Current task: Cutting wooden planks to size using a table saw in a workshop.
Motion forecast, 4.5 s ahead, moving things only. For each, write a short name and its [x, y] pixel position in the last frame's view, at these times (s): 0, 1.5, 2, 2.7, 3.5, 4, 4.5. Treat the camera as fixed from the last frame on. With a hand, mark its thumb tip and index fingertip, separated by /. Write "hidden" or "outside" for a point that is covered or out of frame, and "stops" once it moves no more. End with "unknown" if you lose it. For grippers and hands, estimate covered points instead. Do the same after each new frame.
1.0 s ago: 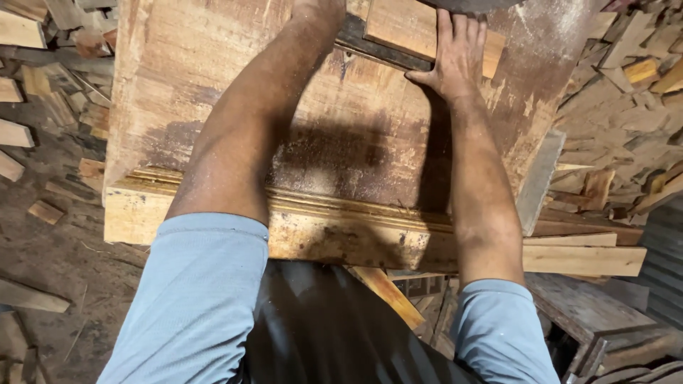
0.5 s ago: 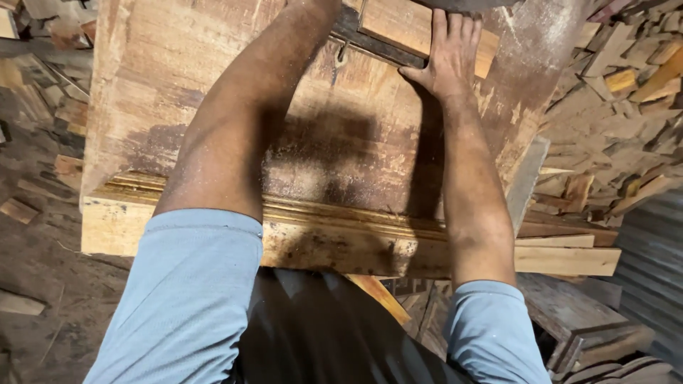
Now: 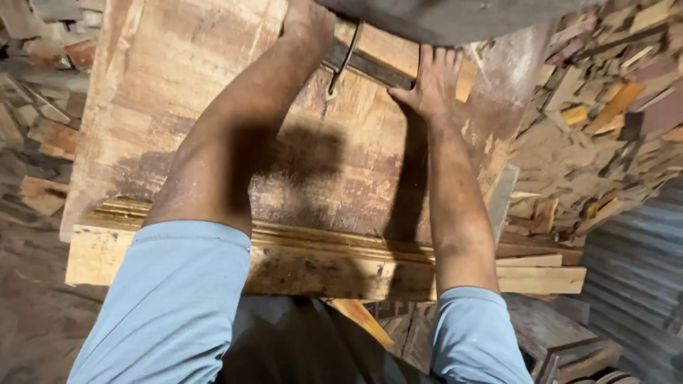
light rectangular wooden block: [408, 55] [377, 64] [392, 49] [383, 128] [405, 153] [410, 158] [482, 156]
short yellowish plank with dark edge: [376, 68] [363, 75] [372, 48] [368, 124] [372, 156] [373, 157] [394, 156]
small dark wood offcut: [335, 48] [245, 87] [262, 109] [279, 148] hidden hidden hidden
left hand: [321, 39]/[325, 16] [271, 91]/[223, 49] [287, 115]/[229, 62] [297, 163]/[264, 122] [52, 55]/[38, 12] outside [354, 160]/[340, 163]
right hand: [390, 92]/[426, 37] [370, 102]/[401, 39] [379, 77]/[414, 14] [375, 148]/[402, 99] [385, 178]/[413, 131] [386, 179]/[416, 128] [458, 169]/[484, 155]

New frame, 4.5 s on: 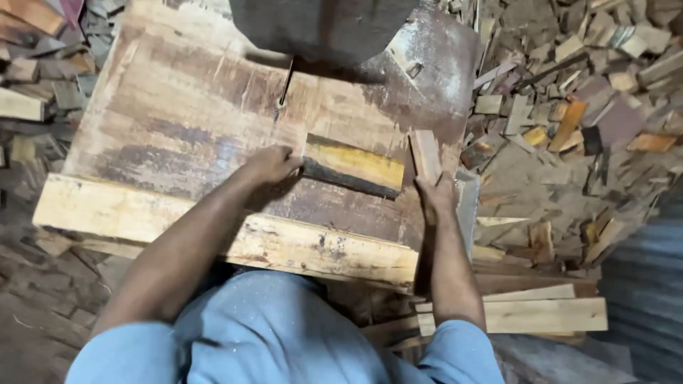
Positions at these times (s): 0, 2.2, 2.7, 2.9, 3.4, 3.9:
light rectangular wooden block: [426, 157] hidden hidden hidden [407, 188] [407, 188]
short yellowish plank with dark edge: [352, 167] hidden outside outside hidden hidden
left hand: [302, 159]/[294, 167] outside outside outside [33, 347]/[46, 317] outside/[7, 221]

